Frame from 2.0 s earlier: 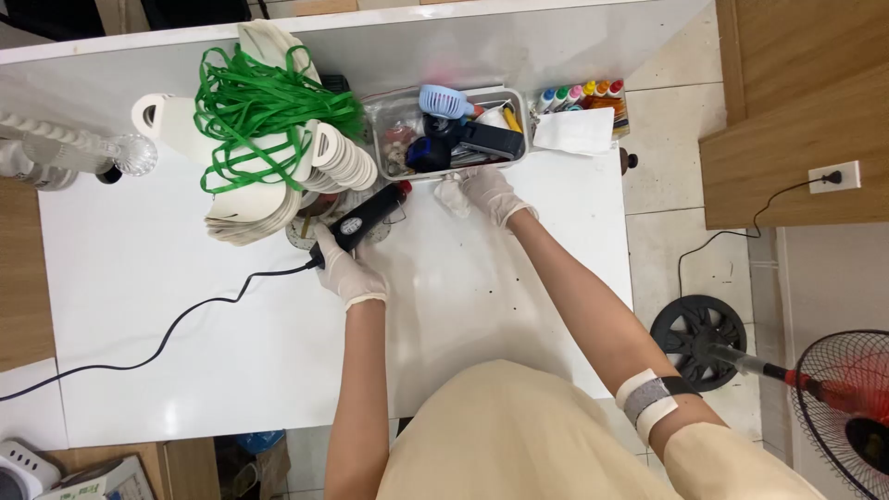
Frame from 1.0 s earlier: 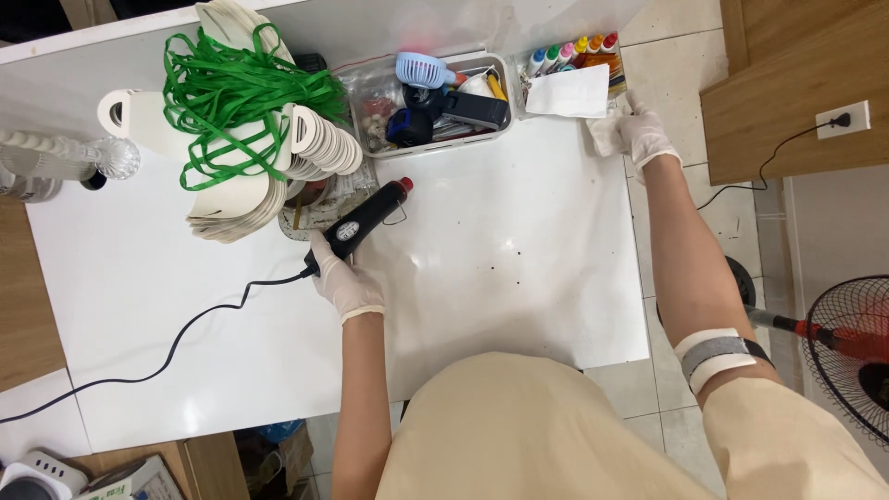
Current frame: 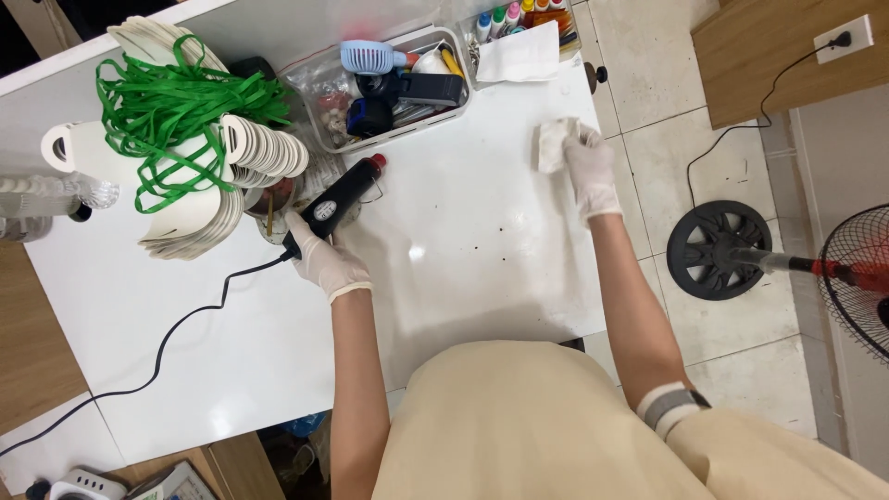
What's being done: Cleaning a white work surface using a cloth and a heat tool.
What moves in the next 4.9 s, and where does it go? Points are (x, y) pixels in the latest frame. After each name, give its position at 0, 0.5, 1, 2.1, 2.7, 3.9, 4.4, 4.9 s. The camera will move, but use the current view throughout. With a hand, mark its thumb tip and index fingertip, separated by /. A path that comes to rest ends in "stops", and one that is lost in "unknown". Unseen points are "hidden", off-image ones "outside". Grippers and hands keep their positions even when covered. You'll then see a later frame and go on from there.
black heat gun with red nozzle: (335, 203) (340, 194) (366, 188) (375, 186) (380, 186) (383, 187) (296, 297) (301, 286)
crumpled white wiping cloth: (556, 143) (512, 215) (507, 225) (502, 227) (501, 228) (498, 223) (381, 182) (451, 148)
left hand: (290, 215)/(294, 214) (297, 203)/(302, 209) (325, 196)/(331, 198) (333, 193)/(343, 200) (339, 193)/(347, 196) (341, 195)/(347, 198) (241, 341)/(259, 325) (245, 327)/(259, 314)
right hand: (567, 140)/(566, 128) (522, 208)/(516, 204) (517, 229)/(508, 209) (508, 221)/(505, 213) (507, 222)/(503, 214) (502, 220)/(498, 209) (379, 191)/(371, 177) (458, 161)/(444, 141)

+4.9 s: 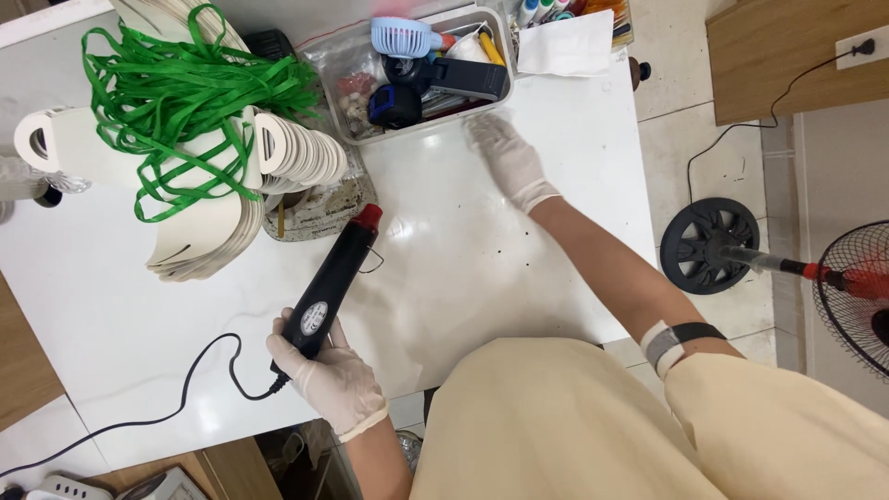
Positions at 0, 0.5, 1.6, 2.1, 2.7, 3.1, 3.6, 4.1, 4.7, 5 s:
black heat gun with red nozzle: (329, 289) (339, 288) (360, 245) (359, 227) (365, 230) (363, 199) (397, 245) (397, 241) (398, 218) (407, 227)
crumpled white wiping cloth: (482, 132) (420, 158) (396, 143) (392, 146) (442, 140) (590, 177) (593, 229) (605, 234) (600, 245) (603, 246)
left hand: (270, 339)/(281, 320) (282, 334)/(292, 313) (323, 247)/(321, 242) (324, 228)/(321, 223) (333, 223)/(327, 220) (327, 197)/(318, 198) (363, 237)/(356, 233) (361, 222)/(346, 224) (364, 210)/(352, 209) (371, 216)/(357, 214)
right hand: (488, 147)/(474, 124) (436, 176)/(410, 158) (411, 132)/(393, 139) (407, 133)/(391, 139) (444, 146)/(419, 136) (600, 186)/(592, 165) (606, 242)/(593, 216) (620, 246)/(610, 219) (614, 255)/(605, 230) (618, 256)/(609, 230)

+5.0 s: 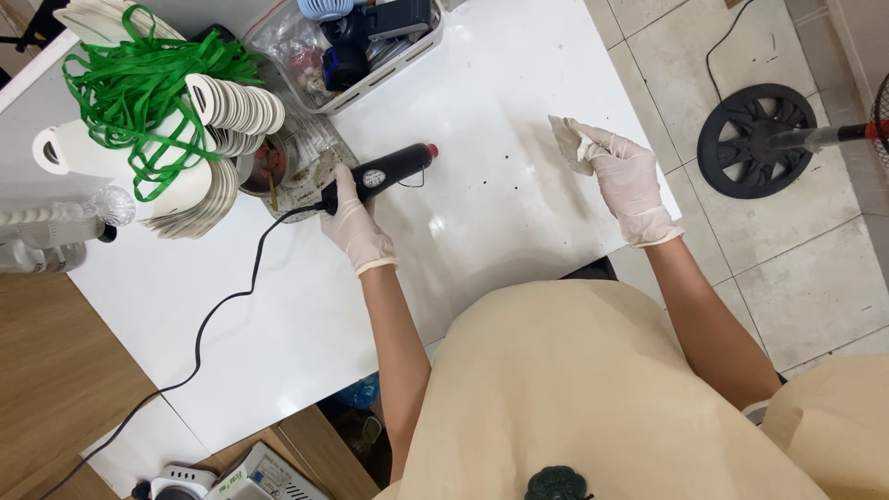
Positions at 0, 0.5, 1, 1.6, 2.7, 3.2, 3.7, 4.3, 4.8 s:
black heat gun with red nozzle: (379, 174) (386, 163) (317, 253) (307, 259) (305, 271) (311, 274) (314, 268) (355, 276) (412, 312)
crumpled white wiping cloth: (572, 144) (557, 152) (375, 96) (396, 135) (456, 244) (407, 159) (438, 208) (464, 242) (531, 297)
left hand: (337, 165)/(334, 172) (344, 159)/(340, 162) (284, 268)/(287, 260) (272, 282)/(276, 271) (265, 291)/(272, 281) (270, 293)/(276, 281) (274, 288)/(283, 275) (316, 289)/(323, 280) (373, 316)/(377, 311)
right hand: (590, 150)/(575, 127) (569, 164)/(550, 137) (388, 107)/(366, 100) (416, 146)/(381, 138) (464, 253)/(443, 251) (417, 171)/(387, 158) (455, 226)/(425, 216) (479, 258)/(450, 247) (541, 298)/(521, 289)

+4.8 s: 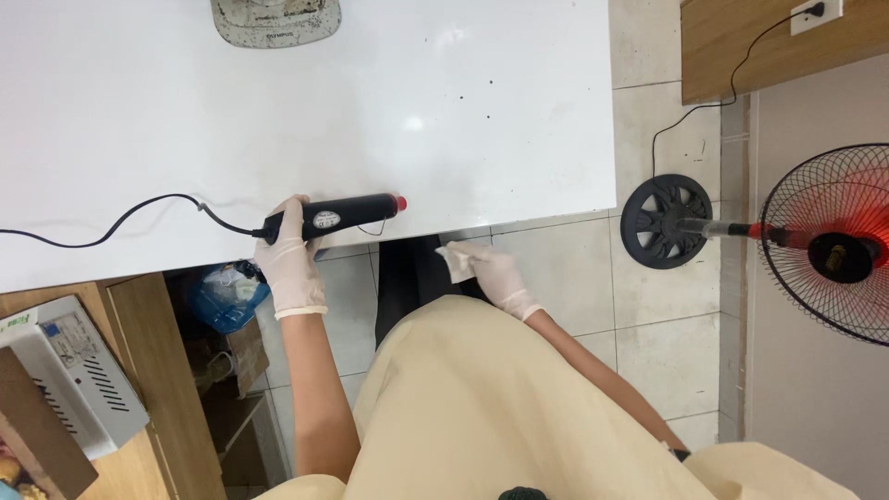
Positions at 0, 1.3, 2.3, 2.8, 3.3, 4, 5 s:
black heat gun with red nozzle: (336, 215) (344, 243) (379, 245) (375, 225) (374, 213) (372, 194) (363, 170)
crumpled white wiping cloth: (457, 261) (524, 269) (563, 277) (560, 285) stops
left hand: (292, 201)/(298, 199) (306, 223)/(312, 222) (349, 226)/(350, 224) (344, 206)/(344, 205) (341, 194)/(340, 190) (338, 175)/(338, 172) (327, 149)/(329, 148)
right hand: (466, 265)/(450, 251) (528, 259)/(512, 246) (558, 284)/(568, 269) (558, 291)/(561, 282) stops

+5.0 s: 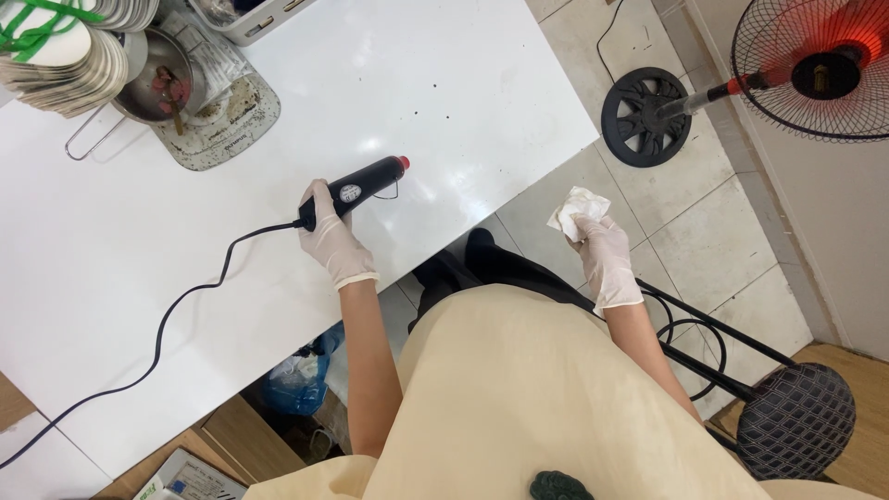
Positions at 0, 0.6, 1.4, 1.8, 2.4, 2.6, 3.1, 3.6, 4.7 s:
black heat gun with red nozzle: (354, 189) (346, 168) (332, 144) (337, 147) (334, 140) (342, 146) (337, 205) (345, 230) (344, 218)
crumpled white wiping cloth: (578, 211) (577, 209) (581, 215) (580, 213) (580, 211) (576, 212) (474, 136) (343, 49) (459, 203)
left hand: (316, 184)/(318, 184) (305, 163)/(307, 164) (289, 140)/(291, 142) (297, 141)/(299, 143) (292, 132)/(293, 136) (300, 136)/(301, 137) (298, 214)/(301, 208) (308, 262)/(310, 253) (298, 251)/(301, 242)
right hand: (578, 216)/(579, 207) (577, 215)/(580, 203) (582, 218)/(584, 208) (580, 217)/(583, 207) (583, 215)/(582, 205) (578, 216)/(576, 212) (482, 136)/(474, 126) (359, 61)/(328, 48) (479, 202)/(445, 194)

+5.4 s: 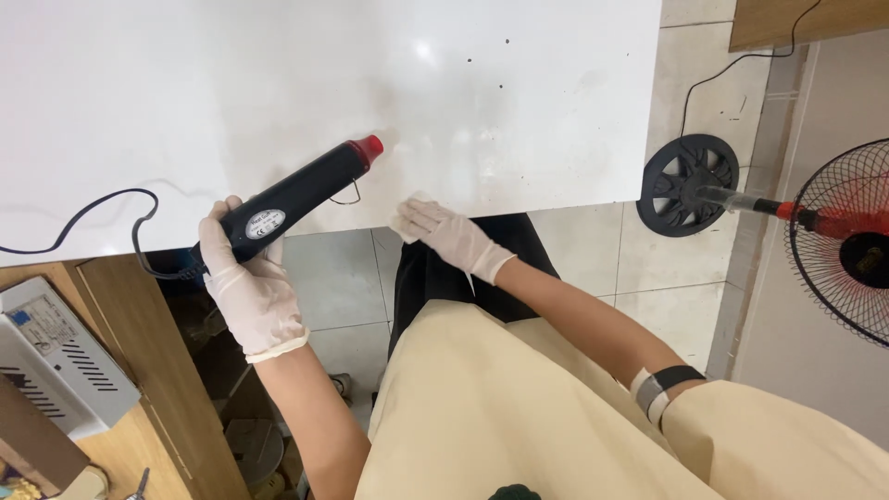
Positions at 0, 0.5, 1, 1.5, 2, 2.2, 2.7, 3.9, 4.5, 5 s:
black heat gun with red nozzle: (289, 201) (380, 223) (400, 237) (411, 240) (417, 240) (411, 235) (395, 195) (384, 184) (387, 162) (371, 128)
crumpled white wiping cloth: (411, 219) (391, 236) (399, 245) (416, 239) (431, 233) (433, 232) (434, 222) (433, 213) (427, 210) (411, 184)
left hand: (202, 224)/(219, 207) (328, 221)/(333, 210) (360, 228)/(362, 221) (361, 233)/(368, 228) (366, 232)/(373, 225) (360, 228)/(367, 222) (344, 188)/(349, 183) (341, 171)/(343, 167) (339, 153)/(343, 150) (320, 115)/(324, 118)
right hand: (429, 227)/(401, 211) (406, 250)/(384, 228) (410, 252)/(389, 234) (435, 238)/(419, 223) (449, 244)/(427, 222) (449, 244)/(425, 221) (448, 239)/(426, 212) (442, 230)/(423, 203) (429, 234)/(412, 202) (414, 210)/(397, 187)

